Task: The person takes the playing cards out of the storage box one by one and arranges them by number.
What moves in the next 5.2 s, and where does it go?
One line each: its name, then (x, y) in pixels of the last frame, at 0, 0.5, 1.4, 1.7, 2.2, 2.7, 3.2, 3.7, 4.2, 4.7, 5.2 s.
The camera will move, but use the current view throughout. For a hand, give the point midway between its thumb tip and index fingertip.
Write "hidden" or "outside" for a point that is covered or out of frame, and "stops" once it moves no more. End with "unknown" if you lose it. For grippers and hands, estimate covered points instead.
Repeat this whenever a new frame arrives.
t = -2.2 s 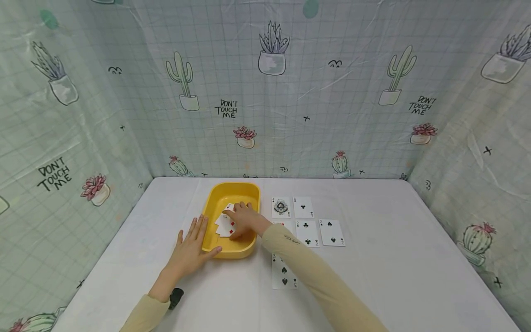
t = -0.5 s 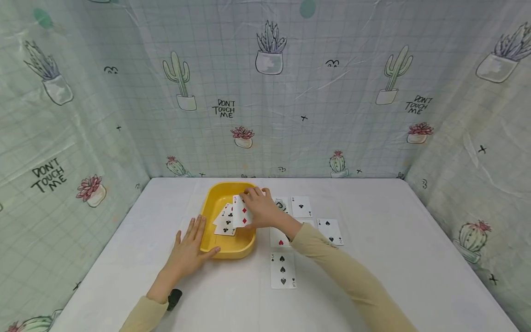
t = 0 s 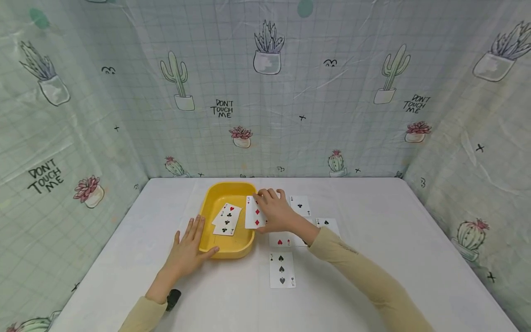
three of diamonds playing card: (256, 212) (271, 221) (300, 247) (305, 255) (308, 262) (309, 265) stops
right hand: (252, 213) (268, 223) (295, 249) (300, 257) (303, 263) (304, 266) (304, 267) (298, 257) (279, 243) (259, 227) (242, 221)

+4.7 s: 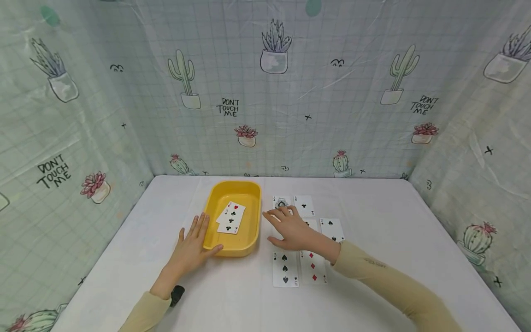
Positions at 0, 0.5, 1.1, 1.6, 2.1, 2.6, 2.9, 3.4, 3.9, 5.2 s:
three of clubs playing card: (231, 219) (231, 219) (231, 218) (231, 219) (231, 219) (229, 219) (229, 220) (229, 219) (234, 211) (262, 218)
right hand: (263, 226) (247, 220) (234, 219) (228, 220) (227, 223) (226, 223) (227, 222) (229, 219) (233, 212) (261, 220)

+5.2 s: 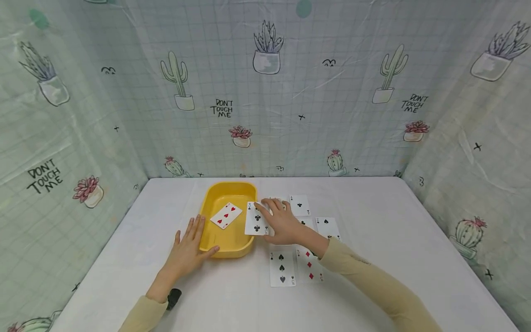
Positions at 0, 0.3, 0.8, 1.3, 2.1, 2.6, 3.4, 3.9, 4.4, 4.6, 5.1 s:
three of clubs playing card: (257, 219) (269, 221) (292, 230) (315, 243) (337, 257) (337, 261) stops
right hand: (257, 220) (268, 224) (293, 233) (316, 245) (339, 258) (338, 262) (336, 263) (314, 248) (289, 233) (282, 230) (260, 219)

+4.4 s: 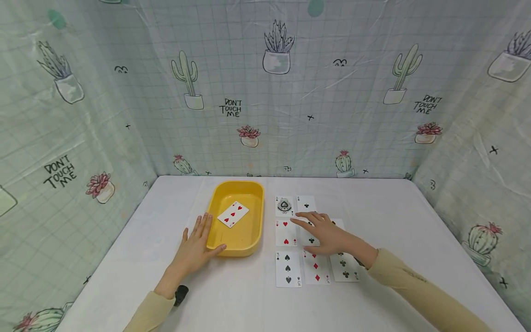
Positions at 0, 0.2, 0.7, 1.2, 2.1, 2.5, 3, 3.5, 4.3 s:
right hand: (296, 234) (289, 231) (267, 219) (246, 215) (227, 217) (227, 216) (225, 219) (226, 218) (230, 212)

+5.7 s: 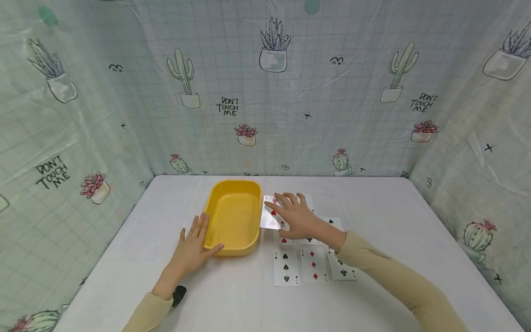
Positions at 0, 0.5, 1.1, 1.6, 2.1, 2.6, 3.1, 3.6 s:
three of hearts playing card: (273, 213) (296, 223) (323, 235) (354, 241) (370, 250) (370, 258) stops
right hand: (269, 217) (294, 227) (322, 237) (353, 243) (368, 249) (369, 257) (368, 262) (365, 257)

